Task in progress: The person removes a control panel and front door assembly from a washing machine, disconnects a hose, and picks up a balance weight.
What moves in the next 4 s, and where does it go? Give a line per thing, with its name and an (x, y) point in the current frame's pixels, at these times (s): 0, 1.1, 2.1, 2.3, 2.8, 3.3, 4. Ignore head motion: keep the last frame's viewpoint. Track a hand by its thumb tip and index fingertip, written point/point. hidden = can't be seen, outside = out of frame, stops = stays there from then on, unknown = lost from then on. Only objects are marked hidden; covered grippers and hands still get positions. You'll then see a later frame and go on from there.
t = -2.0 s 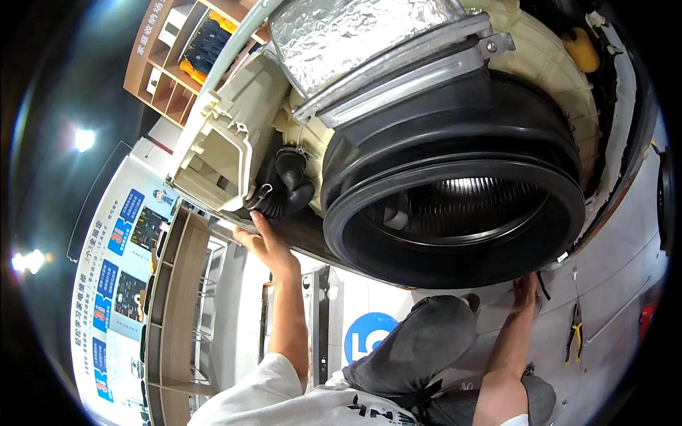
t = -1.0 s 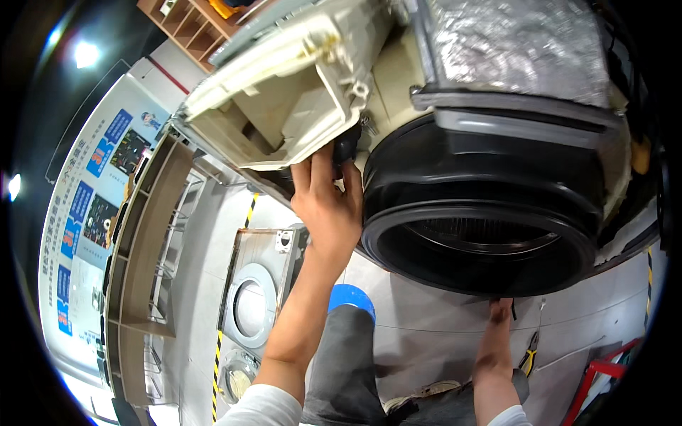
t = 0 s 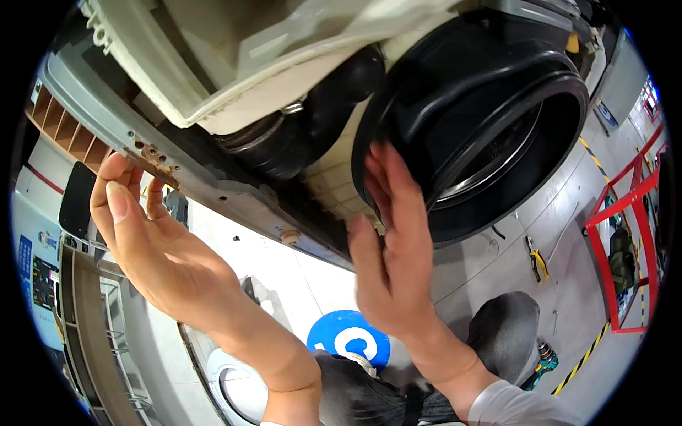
left hand: (109, 207)/(119, 155) (157, 186)/(161, 147) (145, 198)/(162, 140) (145, 191)/(170, 134) (146, 193)/(169, 136) (149, 191)/(173, 135) (142, 173)/(155, 149)
right hand: (362, 223)/(391, 161) (328, 141)/(355, 99) (320, 170)/(353, 100) (312, 181)/(362, 98) (315, 177)/(348, 103) (321, 175)/(346, 102) (295, 181)/(338, 101)

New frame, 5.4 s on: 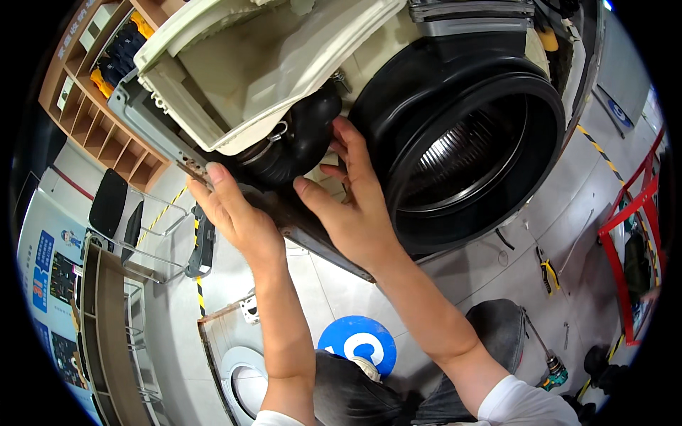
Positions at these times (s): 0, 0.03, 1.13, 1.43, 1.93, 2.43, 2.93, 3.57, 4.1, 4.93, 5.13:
left hand: (207, 168)/(213, 156) (207, 168)/(210, 155) (204, 157)/(180, 160) (197, 158)/(163, 164) (200, 160)/(173, 171) (191, 166)/(164, 177) (214, 151)/(186, 148) unknown
right hand: (301, 185)/(334, 121) (300, 186)/(333, 121) (332, 220)/(337, 202) (488, 235)/(485, 226) (527, 168)/(542, 159) (524, 161)/(542, 156) (566, 154)/(568, 147) (511, 234)/(511, 233) (494, 244)/(496, 243) (564, 335)/(573, 346) (521, 399)/(534, 404)

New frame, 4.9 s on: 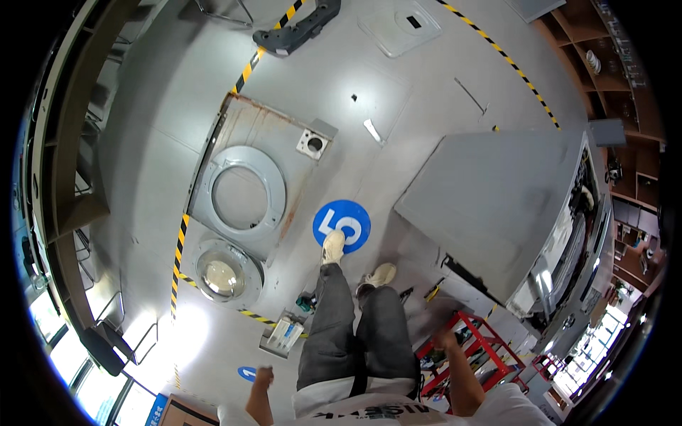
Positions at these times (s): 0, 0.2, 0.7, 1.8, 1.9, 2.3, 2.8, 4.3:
left hand: (274, 365)/(275, 368) (278, 372)/(279, 374) (250, 275)/(252, 277) (239, 56)/(239, 65) (245, 46)/(243, 59) (259, 43)/(245, 65) (256, 48)/(251, 64) (265, 54)/(262, 62)
right hand: (434, 330)/(432, 335) (413, 334)/(412, 340) (380, 309)/(377, 313) (360, 20)/(366, 27) (344, 12)/(353, 16) outside outside outside

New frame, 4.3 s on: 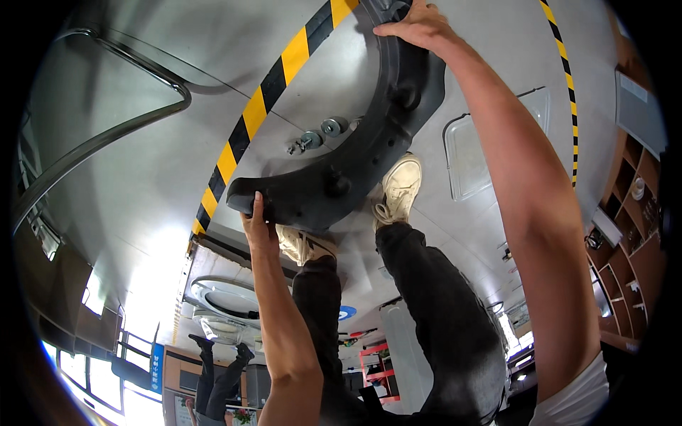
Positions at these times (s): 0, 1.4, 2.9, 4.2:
dark gray curved balance weight: (373, 144) (441, 153) (392, 194) hidden
left hand: (257, 195)/(252, 190) (383, 281)/(364, 296) (359, 345)/(346, 369) unknown
right hand: (386, 36)/(429, 8) (491, 86)/(493, 105) (519, 147)/(504, 128) unknown

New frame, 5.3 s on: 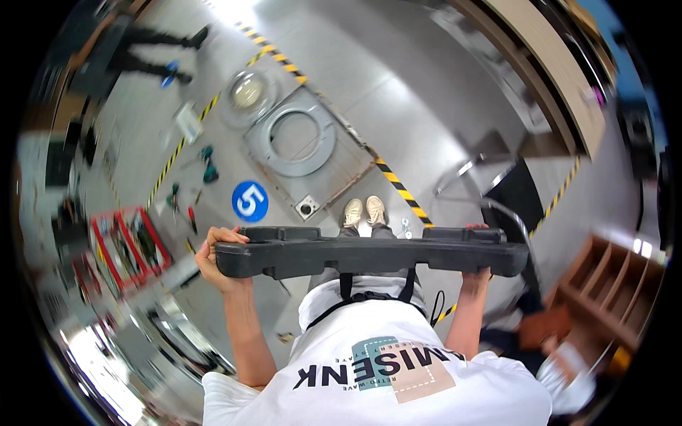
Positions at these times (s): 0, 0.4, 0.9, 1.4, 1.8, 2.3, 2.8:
dark gray curved balance weight: (371, 253) (336, 260) (231, 299) (163, 279) (130, 240) (116, 250) (122, 266)
left hand: (203, 239)/(229, 241) (229, 334)/(246, 325) (206, 374)/(214, 364) (167, 359)/(171, 349) (144, 323)/(145, 313) (149, 323)/(146, 312) (161, 324)/(159, 316)
right hand: (494, 239)/(483, 224) (437, 144)/(418, 142) (274, 153)/(262, 158) (169, 151)/(168, 162) (129, 143)/(132, 155) (97, 186)/(103, 193) (107, 239)/(112, 243)

